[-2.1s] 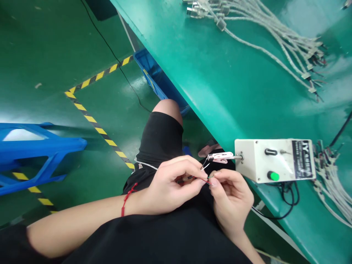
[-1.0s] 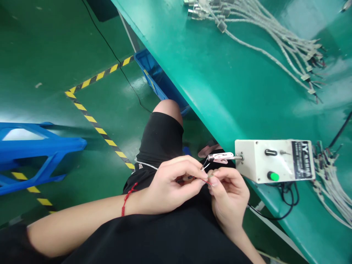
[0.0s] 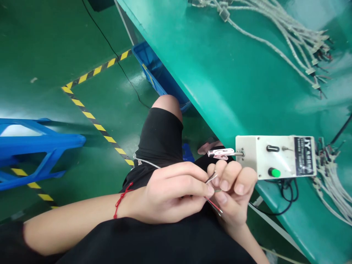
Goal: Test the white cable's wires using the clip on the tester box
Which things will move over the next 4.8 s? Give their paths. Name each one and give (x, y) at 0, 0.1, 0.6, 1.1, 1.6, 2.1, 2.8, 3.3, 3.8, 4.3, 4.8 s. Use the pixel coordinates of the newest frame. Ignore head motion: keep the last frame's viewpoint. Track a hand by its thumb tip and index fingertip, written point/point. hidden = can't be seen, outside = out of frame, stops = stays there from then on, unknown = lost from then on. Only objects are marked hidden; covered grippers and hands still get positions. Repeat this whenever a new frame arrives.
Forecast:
white cable with thin colored wires: (151, 164) (151, 164) (151, 165) (146, 168) (146, 168) (146, 168) (145, 169) (145, 169) (145, 170) (143, 168) (147, 166)
left hand: (207, 194)/(216, 200) (206, 195)/(215, 201) (208, 203)/(218, 204) (210, 184)/(210, 185) (210, 181)/(208, 183) (207, 184)/(210, 188) (206, 186)/(211, 189) (207, 186)/(211, 190) (207, 188)/(211, 191) (205, 187)/(212, 189) (202, 192)/(218, 191)
right hand: (215, 192)/(235, 194) (215, 193)/(237, 197) (218, 194)/(243, 202) (211, 186)/(223, 185) (211, 179)/(217, 179) (213, 181)/(215, 184) (212, 182)/(215, 188) (212, 183)/(215, 188) (212, 183)/(215, 191) (216, 187)/(215, 185) (211, 184)/(212, 187)

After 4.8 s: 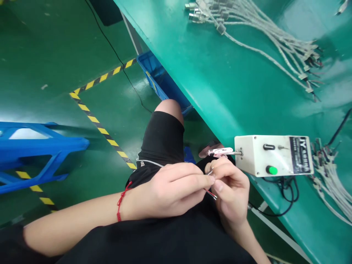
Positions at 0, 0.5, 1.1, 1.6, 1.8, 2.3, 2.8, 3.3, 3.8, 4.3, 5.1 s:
white cable with thin colored wires: (152, 162) (151, 165) (152, 162) (152, 160) (152, 159) (154, 155) (156, 152) (158, 150) (160, 151) (159, 153) (158, 155)
left hand: (203, 186)/(217, 184) (203, 182)/(211, 189) (203, 183)/(212, 184) (201, 175)/(208, 171) (202, 173)/(208, 169) (202, 160)/(204, 158) (204, 154)/(202, 153) (208, 154)/(208, 152) (208, 154)/(208, 153) (208, 155)/(207, 154) (205, 155)/(203, 156)
right hand: (211, 180)/(212, 182) (215, 172)/(216, 174) (206, 188)/(211, 181) (206, 177)/(211, 171) (205, 175)/(210, 170) (229, 156)/(211, 159) (231, 156)/(219, 149) (230, 155)/(219, 150) (230, 156)/(217, 152) (224, 163)/(212, 160) (256, 179)/(273, 172)

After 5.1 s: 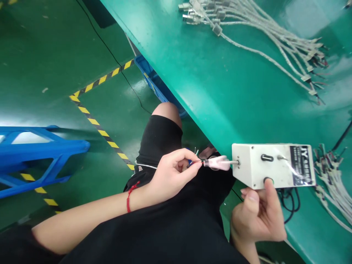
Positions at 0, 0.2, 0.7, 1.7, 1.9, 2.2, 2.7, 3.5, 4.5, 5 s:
white cable with thin colored wires: (151, 166) (150, 167) (145, 169) (147, 161) (149, 160) (152, 159) (153, 158) (151, 163) (146, 172) (143, 171)
left hand: (200, 165)/(199, 165) (200, 165)/(198, 165) (195, 170)/(195, 169) (196, 165)/(198, 163) (198, 164)/(199, 163) (199, 164)/(200, 164) (199, 166)/(201, 164) (198, 165)/(198, 164) (204, 191)/(208, 189) (195, 172)/(199, 171)
right hand: (253, 191)/(272, 184) (251, 192)/(274, 187) (214, 186)/(211, 180) (226, 164)/(216, 154) (226, 164)/(218, 155) (226, 163)/(217, 156) (227, 165)/(216, 154) (255, 202)/(276, 189) (210, 178)/(211, 181) (226, 164)/(210, 167)

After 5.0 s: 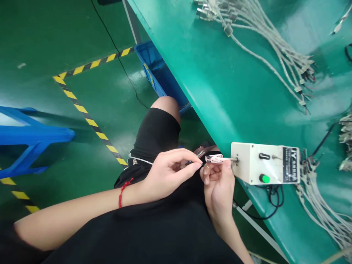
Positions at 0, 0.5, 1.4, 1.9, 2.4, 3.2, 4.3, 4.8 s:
left hand: (199, 166)/(201, 165) (200, 160)/(201, 159) (204, 160)/(203, 160) (201, 160)/(200, 162) (200, 161)/(199, 162) (202, 178)/(205, 178) (200, 158)/(200, 158) (202, 159)/(201, 159)
right hand: (227, 160)/(211, 162) (226, 160)/(219, 153) (222, 166)/(213, 156) (247, 184)/(265, 178) (241, 188)/(256, 179) (205, 176)/(207, 175) (232, 162)/(217, 151) (230, 158)/(218, 152)

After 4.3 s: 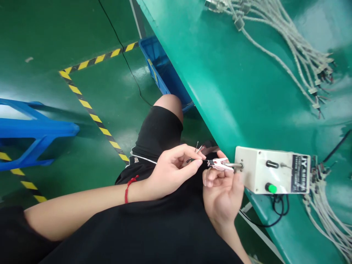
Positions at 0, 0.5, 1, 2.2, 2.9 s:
right hand: (236, 168)/(220, 155) (234, 164)/(221, 156) (235, 165)/(219, 155) (230, 170)/(216, 162) (232, 165)/(219, 155)

